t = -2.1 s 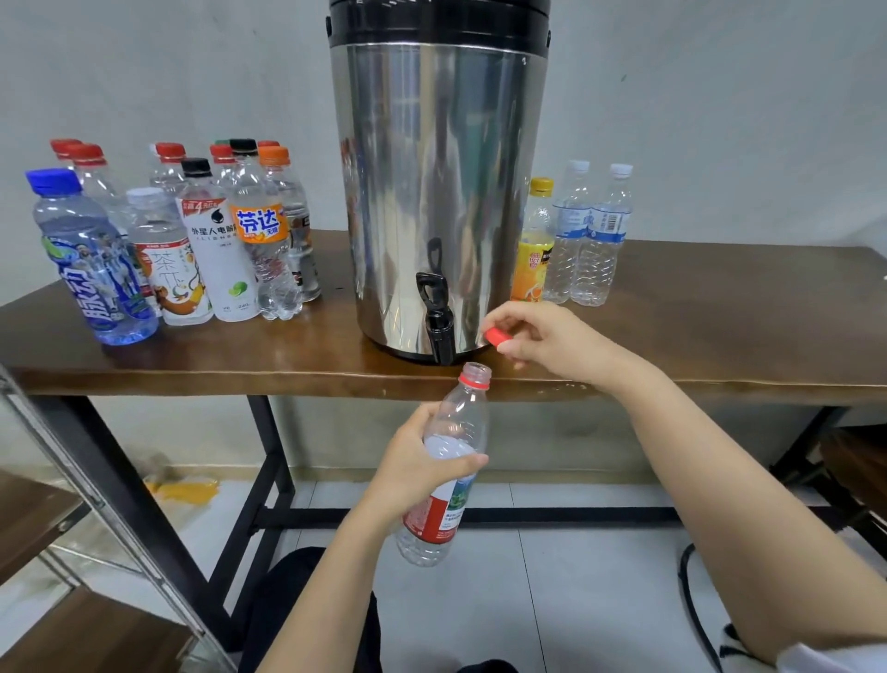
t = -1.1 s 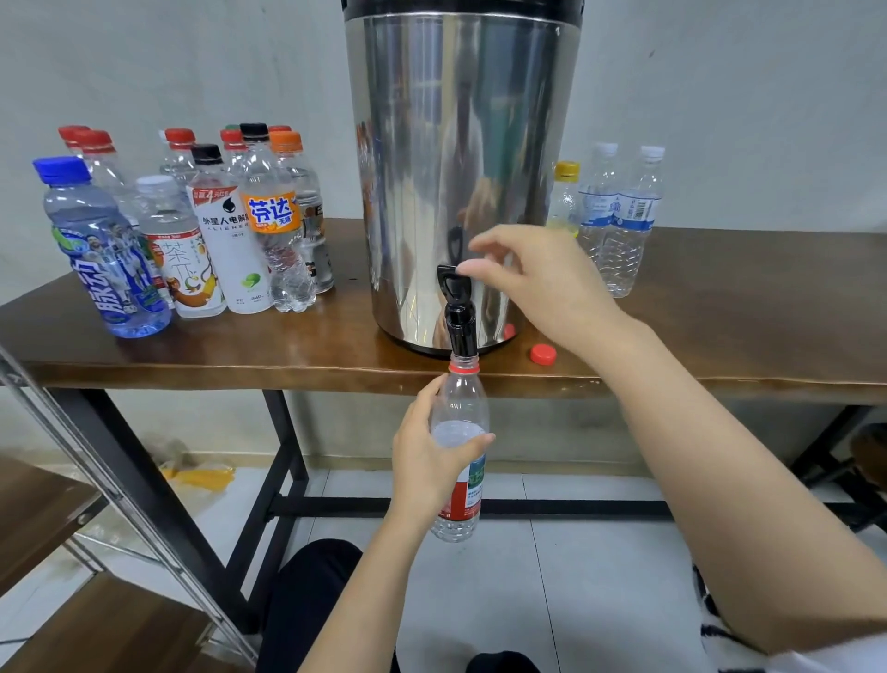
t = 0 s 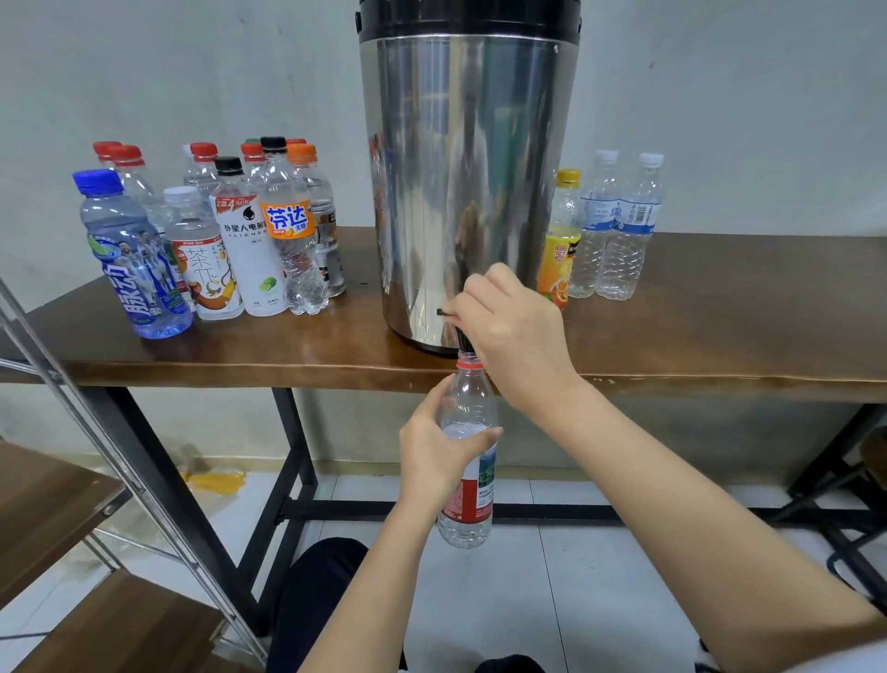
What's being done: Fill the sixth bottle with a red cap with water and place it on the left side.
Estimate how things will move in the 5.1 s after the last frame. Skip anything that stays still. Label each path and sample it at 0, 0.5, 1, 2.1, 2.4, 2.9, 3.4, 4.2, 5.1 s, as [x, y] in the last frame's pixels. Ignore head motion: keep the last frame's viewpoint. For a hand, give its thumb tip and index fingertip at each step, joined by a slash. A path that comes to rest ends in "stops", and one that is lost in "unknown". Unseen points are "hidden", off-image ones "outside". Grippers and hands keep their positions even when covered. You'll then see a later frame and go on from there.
clear bottle with red and white label: [468, 458] [468, 452] [467, 450] [474, 444] stops
black dispenser tap handle: [449, 314] [465, 334] [491, 314] stops
right hand: [469, 304]/[465, 314] [426, 332]/[467, 332] [489, 320]/[496, 318] [499, 318]/[501, 313] stops

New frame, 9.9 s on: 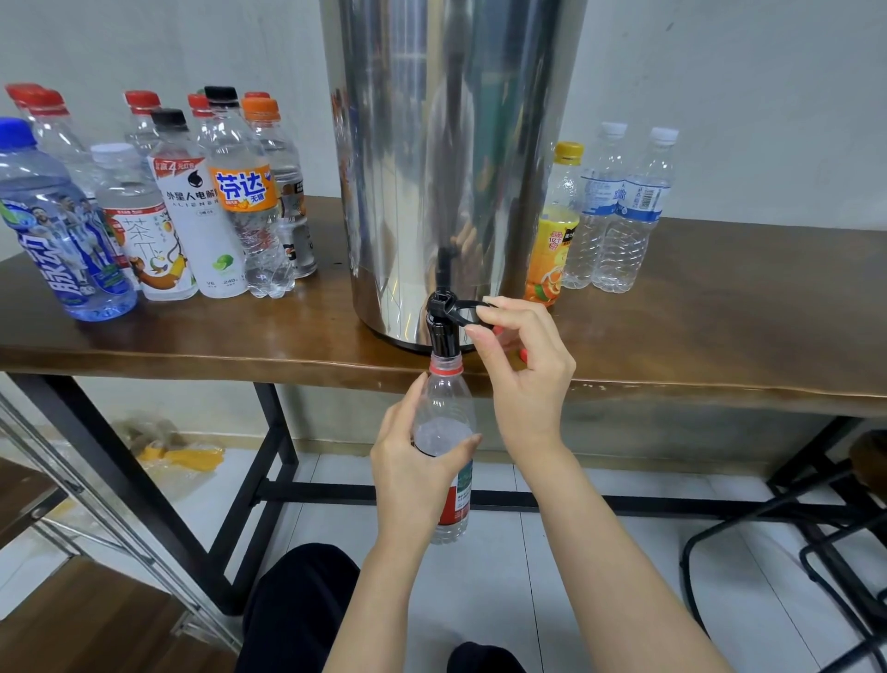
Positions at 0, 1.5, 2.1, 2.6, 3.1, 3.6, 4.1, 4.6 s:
clear bottle with red and white label: [446, 454] [444, 452] [444, 450] [444, 449] [442, 449] [441, 449] [437, 450] [427, 474]
red bottle cap: [524, 355] [524, 355] [524, 355] [524, 355] [524, 355] [524, 355] [524, 355] [525, 336]
black dispenser tap handle: [471, 312] [472, 312] [472, 312] [472, 312] [472, 313] [435, 278] stops
left hand: [477, 438]/[425, 372] [474, 439]/[425, 372] [475, 439]/[427, 372] [475, 438]/[427, 371] [473, 438]/[426, 371] [472, 440]/[427, 369] [470, 443]/[425, 374] [460, 467]/[420, 395]
right hand: [476, 319]/[478, 312] [476, 319]/[477, 310] [476, 321]/[478, 312] [476, 320]/[478, 313] [476, 324]/[476, 311] [424, 270]/[427, 278] [510, 314]/[519, 299] [519, 346]/[517, 321]

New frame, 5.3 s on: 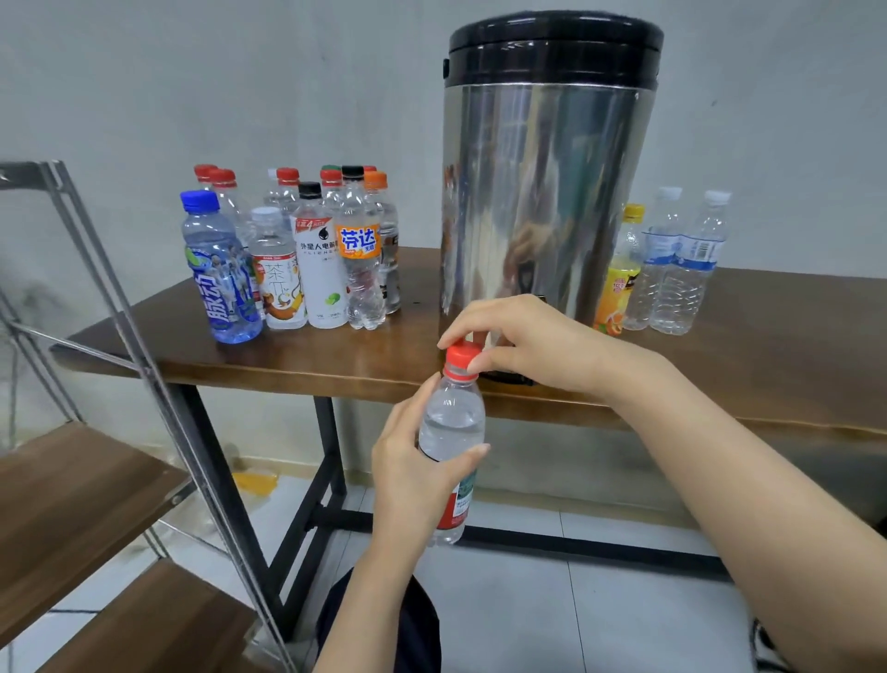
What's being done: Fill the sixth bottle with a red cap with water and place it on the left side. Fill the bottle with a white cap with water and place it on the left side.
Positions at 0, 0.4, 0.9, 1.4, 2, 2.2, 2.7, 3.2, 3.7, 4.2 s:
clear bottle with red and white label: [450, 451] [424, 446] [306, 290] [283, 273] [279, 264] [278, 266] [285, 272] stops
red bottle cap: [463, 357] [424, 353] [275, 186] [263, 191] stops
left hand: [484, 448]/[441, 373] [458, 441]/[414, 371] [330, 268]/[263, 223] [321, 289]/[241, 231] [309, 321]/[244, 264] [312, 325]/[257, 280] [424, 281]/[431, 244] [695, 313]/[697, 290] [684, 318]/[687, 295] [679, 321]/[678, 298]
right hand: [463, 365]/[440, 346] [416, 364]/[401, 337] [388, 323]/[386, 294] [350, 344]/[357, 319] [355, 345]/[368, 340] [358, 350]/[366, 340] [475, 337]/[476, 303] [714, 333]/[723, 292] [675, 301]/[733, 255] [692, 321]/[721, 289]

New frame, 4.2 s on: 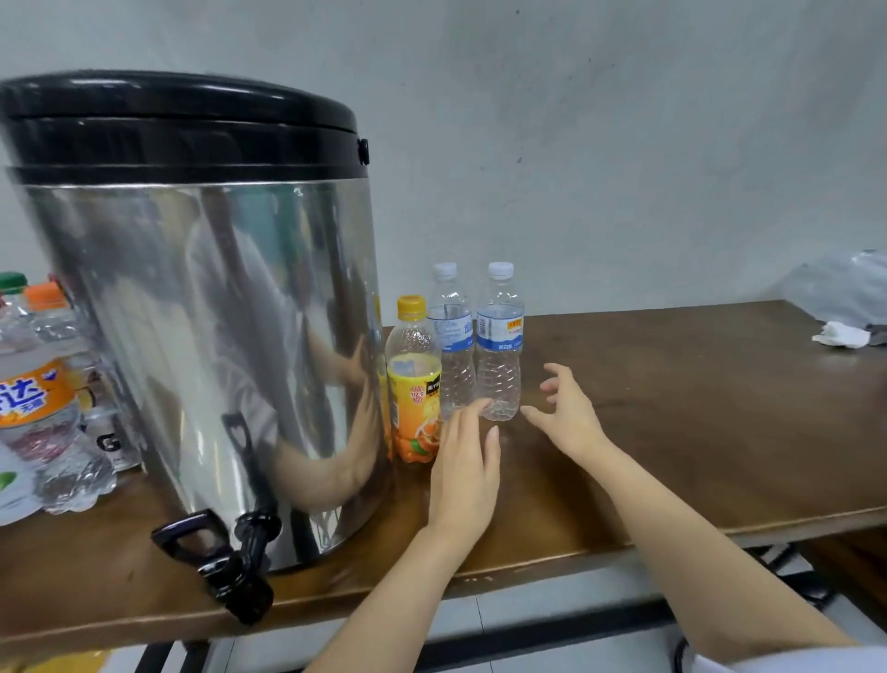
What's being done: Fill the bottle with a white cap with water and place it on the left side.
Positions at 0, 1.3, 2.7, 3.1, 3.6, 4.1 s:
black dispenser tap handle: [191, 537] [191, 537] [191, 537] [191, 537] [201, 528] [222, 627]
clear bottle with blue and white label: [499, 344] [467, 442] outside outside outside outside
white bottle cap: [500, 271] [445, 339] [373, 560] [383, 559] hidden hidden
left hand: [492, 427]/[489, 397] [516, 474]/[452, 404] outside outside/[261, 639] outside/[239, 627] outside/[242, 636]
right hand: [519, 409]/[545, 365] [466, 546]/[472, 447] [368, 555]/[368, 527] [378, 559]/[386, 511] [191, 541]/[206, 487] [174, 640]/[242, 604]

